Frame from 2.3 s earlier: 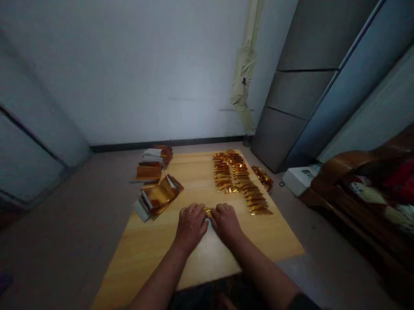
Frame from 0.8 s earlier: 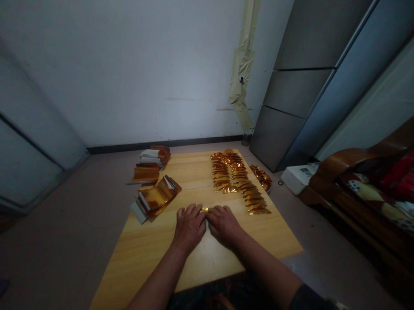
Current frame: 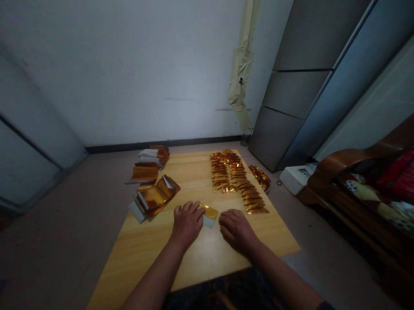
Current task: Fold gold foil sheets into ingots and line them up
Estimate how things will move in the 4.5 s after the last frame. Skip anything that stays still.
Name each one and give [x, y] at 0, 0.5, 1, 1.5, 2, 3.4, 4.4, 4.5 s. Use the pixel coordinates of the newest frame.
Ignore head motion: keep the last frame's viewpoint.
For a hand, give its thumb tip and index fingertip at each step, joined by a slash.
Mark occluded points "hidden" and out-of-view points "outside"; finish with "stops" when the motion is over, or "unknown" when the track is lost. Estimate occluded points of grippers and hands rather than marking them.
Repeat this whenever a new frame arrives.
gold foil sheet with white backing: [206, 214] [202, 207] stops
left hand: [201, 216]/[206, 210] [197, 210]/[202, 203] [197, 210]/[201, 203] [196, 209]/[201, 203] [197, 211]/[201, 202] [201, 214]/[202, 207] stops
right hand: [222, 226]/[221, 226] [200, 221]/[200, 205] [204, 217]/[202, 209] [204, 217]/[202, 209] [204, 217]/[202, 209] [207, 216]/[205, 214] stops

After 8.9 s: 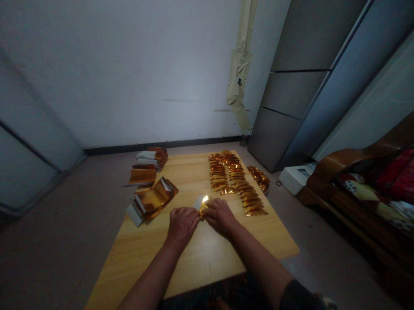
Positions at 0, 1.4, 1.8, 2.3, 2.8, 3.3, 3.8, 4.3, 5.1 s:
right hand: [205, 217]/[201, 215] [203, 210]/[204, 213] [205, 210]/[204, 212] [204, 212]/[203, 211] [208, 213]/[205, 216] [204, 219]/[203, 223] [209, 217]/[208, 217] [209, 215]/[208, 215] [209, 216]/[206, 210]

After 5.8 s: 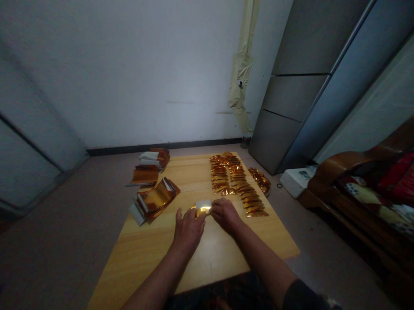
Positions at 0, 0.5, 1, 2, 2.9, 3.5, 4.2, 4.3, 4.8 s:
left hand: [201, 221]/[205, 213] [199, 222]/[206, 213] [192, 223]/[202, 217] [192, 226]/[202, 218] [193, 226]/[202, 218] [198, 216]/[202, 209] [194, 220]/[201, 214] [194, 219]/[202, 212] [197, 222]/[202, 212]
right hand: [211, 213]/[210, 214] [208, 207]/[210, 210] [204, 213]/[207, 215] [204, 211]/[207, 212] [208, 212]/[207, 211] [205, 225]/[204, 221] [205, 223]/[205, 222] [205, 222]/[205, 223] [204, 220]/[198, 222]

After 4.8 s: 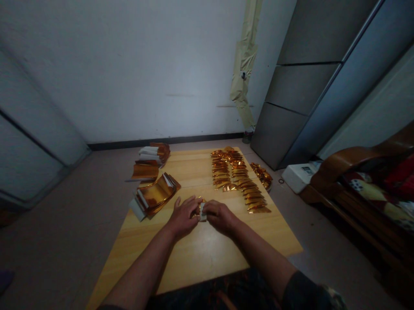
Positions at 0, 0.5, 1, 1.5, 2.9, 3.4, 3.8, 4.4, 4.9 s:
gold foil sheet with white backing: [202, 209] [200, 208] [201, 208] [202, 208] [203, 205] [203, 205] [203, 203] [203, 201] [203, 200]
left hand: [198, 217]/[204, 207] [198, 215]/[203, 202] [202, 215]/[204, 205] [200, 216]/[201, 212] [200, 210]/[201, 204] [199, 209]/[201, 205] [198, 205]/[198, 204] [194, 201]/[199, 201] [195, 199]/[198, 198]
right hand: [205, 216]/[199, 217] [204, 212]/[199, 214] [204, 213]/[201, 214] [210, 212]/[207, 211] [208, 213]/[208, 212] [209, 213]/[208, 212] [207, 210]/[207, 209] [209, 204]/[207, 205] [212, 199]/[211, 201]

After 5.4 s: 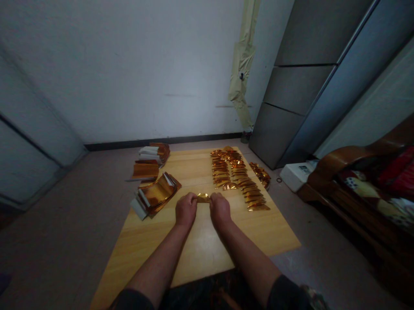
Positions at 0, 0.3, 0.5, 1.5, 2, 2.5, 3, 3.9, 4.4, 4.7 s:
left hand: [194, 199]/[197, 199] [195, 200]/[199, 201] [197, 200]/[200, 202] [204, 202]/[207, 199] [202, 203]/[206, 199] [204, 203]/[208, 198] [206, 203]/[207, 197] [204, 202]/[204, 199] [197, 210]/[199, 200] [194, 214]/[197, 207]
right hand: [213, 198]/[211, 202] [213, 200]/[210, 201] [213, 199]/[210, 201] [212, 205]/[211, 204] [212, 206]/[211, 205] [211, 206]/[210, 204] [207, 205]/[208, 200] [205, 196]/[204, 198] [207, 196]/[205, 195] [205, 199]/[204, 196]

